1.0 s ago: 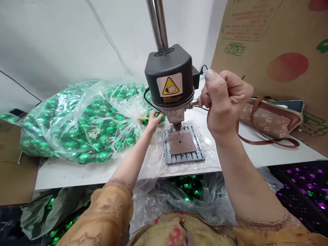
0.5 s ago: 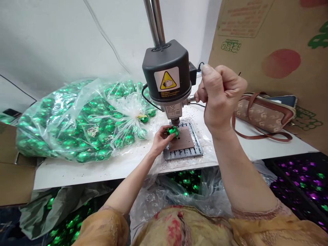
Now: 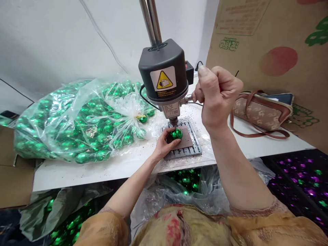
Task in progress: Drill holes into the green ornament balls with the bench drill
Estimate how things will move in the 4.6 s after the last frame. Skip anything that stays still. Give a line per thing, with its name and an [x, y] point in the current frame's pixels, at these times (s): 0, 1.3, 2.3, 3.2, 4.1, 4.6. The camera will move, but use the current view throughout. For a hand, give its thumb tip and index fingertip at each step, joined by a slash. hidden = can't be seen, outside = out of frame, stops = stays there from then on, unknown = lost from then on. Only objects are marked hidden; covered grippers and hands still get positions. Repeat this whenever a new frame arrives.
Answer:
shiny green ornament ball: [151, 112] [151, 112] [156, 112] [175, 131] stops
left hand: [180, 139]/[175, 129] [180, 138]/[173, 131] [160, 109]/[156, 108] [180, 139]/[174, 128] stops
right hand: [201, 66]/[209, 96] [201, 71]/[207, 100] [200, 65]/[208, 97] [201, 74]/[209, 102] [202, 87]/[215, 112] [202, 100]/[216, 119]

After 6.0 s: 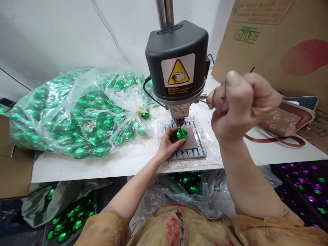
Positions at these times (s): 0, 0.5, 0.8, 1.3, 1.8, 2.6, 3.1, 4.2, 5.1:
shiny green ornament ball: [145, 114] [145, 114] [145, 114] [145, 114] [144, 111] [171, 134] [179, 137] [184, 135] [181, 135]
left hand: [185, 139]/[179, 129] [185, 139]/[179, 129] [185, 138]/[177, 129] [193, 173]/[192, 157] [148, 118]/[149, 112] [165, 126]/[171, 123] [180, 138]/[177, 127] [187, 140]/[180, 128] [184, 138]/[176, 129]
right hand: [230, 73]/[237, 108] [215, 120]/[226, 134] [225, 40]/[234, 82] [227, 32]/[229, 75] [228, 36]/[229, 77] [238, 27]/[234, 82] [234, 33]/[235, 84] [228, 93]/[236, 120] [225, 44]/[233, 83]

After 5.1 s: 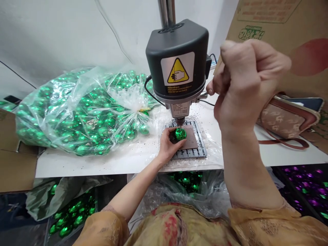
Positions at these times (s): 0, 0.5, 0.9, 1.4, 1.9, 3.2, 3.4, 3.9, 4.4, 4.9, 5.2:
shiny green ornament ball: hidden hidden hidden hidden hidden [149, 123] [149, 123] [153, 123] [167, 132] [177, 131] [181, 135]
clear plastic bag of green balls: [81, 112] [81, 112] [81, 112] [81, 112] [74, 116] [69, 118] [77, 115] stops
left hand: [185, 138]/[176, 128] [190, 167]/[188, 153] [145, 127]/[147, 126] [145, 139]/[144, 141] [121, 127]/[121, 131] [151, 133]/[153, 132] [150, 130]/[150, 130] [155, 122]/[153, 116] [170, 131]/[167, 125] [179, 132]/[176, 124] [184, 139]/[179, 127]
right hand: [224, 43]/[232, 83] [228, 32]/[228, 74] [228, 32]/[226, 76] [229, 34]/[226, 78] [228, 40]/[226, 81] [235, 24]/[229, 81] [229, 31]/[229, 82] [229, 45]/[227, 87] [232, 43]/[232, 84] stops

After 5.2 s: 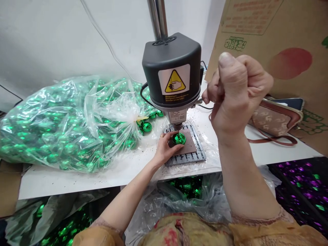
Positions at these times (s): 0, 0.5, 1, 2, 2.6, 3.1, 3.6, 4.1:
shiny green ornament ball: [179, 139] [180, 139] [180, 139] [178, 150] hidden hidden hidden hidden
shiny green ornament ball: [146, 127] [146, 127] [146, 127] [146, 127] [146, 127] [172, 137] [173, 136] [178, 138]
left hand: [183, 143]/[177, 132] [185, 144]/[179, 132] [185, 144]/[178, 133] [187, 155]/[178, 145] [152, 129]/[153, 123] [172, 135]/[169, 129] [173, 136]/[168, 132] [180, 141]/[174, 132]
right hand: [224, 55]/[224, 91] [225, 82]/[228, 115] [218, 102]/[224, 126] [220, 58]/[227, 94] [226, 60]/[226, 96] [226, 62]/[228, 97] [224, 62]/[227, 97] [218, 46]/[222, 83]

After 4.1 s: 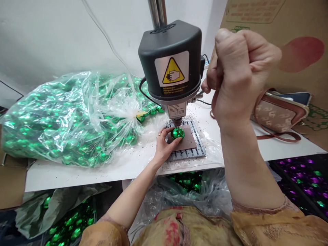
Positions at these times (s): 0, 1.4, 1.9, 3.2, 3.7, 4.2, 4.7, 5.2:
shiny green ornament ball: [153, 111] [153, 111] [153, 111] [154, 111] [169, 137] [180, 135] stops
metal drill feed lever: [200, 93] [201, 99] [201, 101] [200, 94] [202, 96] [203, 95] [202, 97] [202, 98]
left hand: [179, 137]/[174, 128] [185, 140]/[178, 129] [184, 140]/[178, 130] [157, 112]/[155, 106] [173, 139]/[168, 128] [184, 140]/[179, 128] stops
right hand: [220, 30]/[223, 73] [218, 104]/[227, 125] [214, 112]/[226, 129] [225, 48]/[227, 91] [226, 47]/[227, 89] [226, 48]/[229, 90] [226, 81]/[235, 113] [219, 107]/[230, 125]

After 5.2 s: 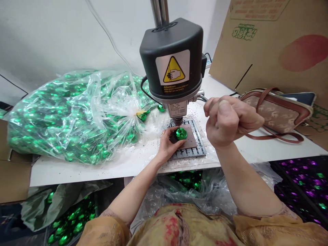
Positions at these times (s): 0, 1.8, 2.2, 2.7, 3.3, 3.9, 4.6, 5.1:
shiny green ornament ball: [161, 108] [158, 110] [162, 132] [177, 133] [181, 135] [180, 134] [181, 134] hidden
left hand: [185, 139]/[178, 128] [162, 108]/[159, 104] [167, 133]/[163, 123] [180, 136]/[175, 125] [185, 139]/[179, 126] [185, 139]/[178, 129] [185, 139]/[177, 128] [197, 185]/[192, 167]
right hand: [219, 106]/[231, 125] [229, 46]/[227, 90] [229, 41]/[227, 89] [230, 42]/[230, 88] [229, 77]/[235, 110] [220, 102]/[231, 123] [221, 85]/[229, 114] [225, 43]/[228, 84]

